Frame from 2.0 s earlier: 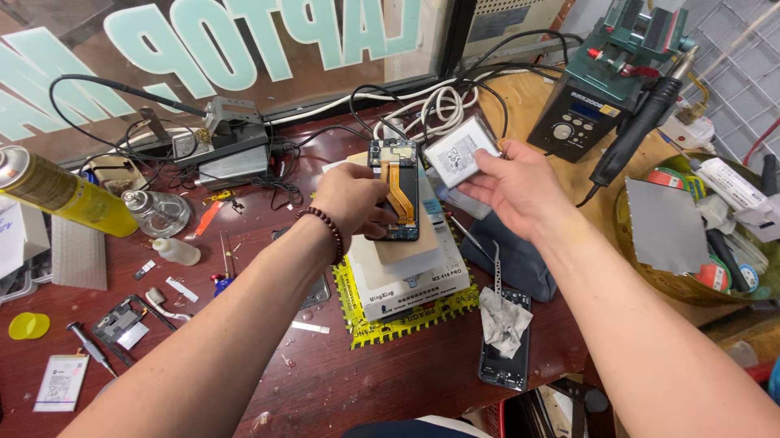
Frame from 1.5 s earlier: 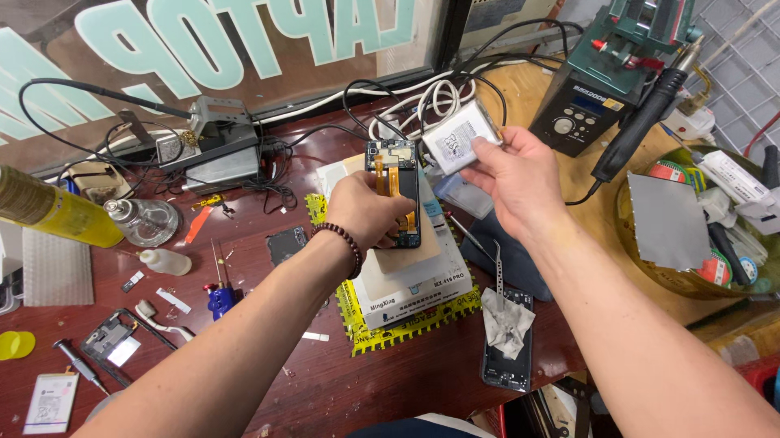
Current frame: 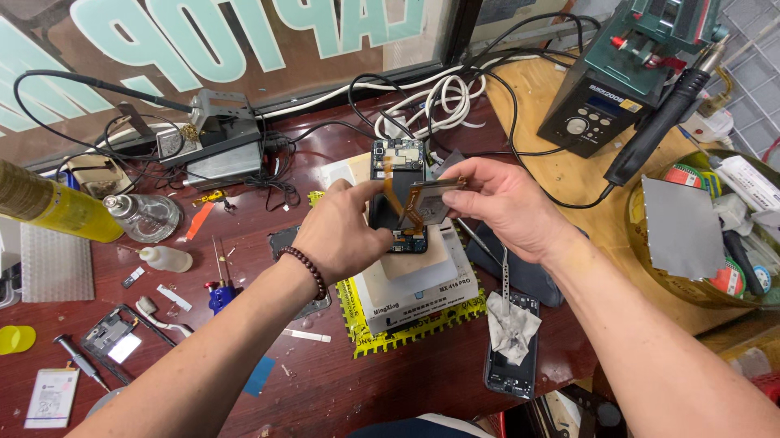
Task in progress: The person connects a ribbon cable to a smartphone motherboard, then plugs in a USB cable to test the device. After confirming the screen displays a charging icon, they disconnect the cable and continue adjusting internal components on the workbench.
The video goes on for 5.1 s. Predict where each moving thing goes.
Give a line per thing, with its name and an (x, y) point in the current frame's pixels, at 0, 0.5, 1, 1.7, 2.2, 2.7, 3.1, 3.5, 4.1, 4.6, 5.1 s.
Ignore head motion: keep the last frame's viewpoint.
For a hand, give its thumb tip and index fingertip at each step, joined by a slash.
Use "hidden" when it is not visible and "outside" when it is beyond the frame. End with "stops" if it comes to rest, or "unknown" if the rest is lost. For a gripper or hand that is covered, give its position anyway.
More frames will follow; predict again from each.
opened smartphone with orange ribbon cables: (400, 196) (399, 195) (402, 195) (403, 196) (404, 195) (401, 193) (405, 165) (410, 156) (410, 161) (399, 166) (404, 169)
silver-white phone battery: (436, 200) (452, 171) (402, 194) (402, 197) (403, 198) (401, 196) (404, 167) (408, 158) (408, 164) (398, 170) (402, 173)
left hand: (379, 238)/(381, 188) (416, 244)/(417, 226) (391, 241)/(402, 215) (376, 222)/(377, 193) (378, 223)/(379, 192) (394, 216)/(376, 219) (392, 186)/(390, 190) (372, 164)/(406, 170) (387, 191)/(399, 181) (390, 182)/(395, 174) (393, 173)/(401, 169)
right hand: (449, 196)/(440, 181) (478, 163)/(473, 147) (416, 182)/(409, 164) (419, 187)/(409, 167) (416, 189)/(416, 168) (416, 189)/(428, 186) (429, 152)/(425, 153) (431, 128)/(428, 136) (427, 133)/(421, 140) (413, 145)/(405, 147) (412, 138)/(399, 148)

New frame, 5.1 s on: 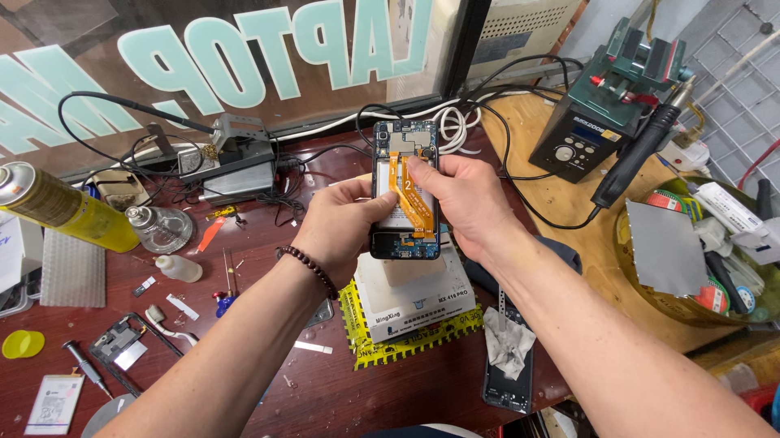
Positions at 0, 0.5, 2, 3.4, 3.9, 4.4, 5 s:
opened smartphone with orange ribbon cables: (406, 190) (409, 193) (410, 175) (388, 189) stops
silver-white phone battery: (405, 193) (406, 197) (408, 176) (386, 190) stops
left hand: (396, 192)/(403, 189) (396, 192)/(403, 197) (391, 207)/(405, 178) (384, 214)/(369, 205) (395, 243)/(384, 230) stops
right hand: (414, 161)/(402, 170) (415, 164)/(402, 172) (433, 151)/(408, 154) (422, 223)/(419, 205) (413, 221)/(415, 198) (430, 209)/(432, 194) (433, 205)/(437, 193)

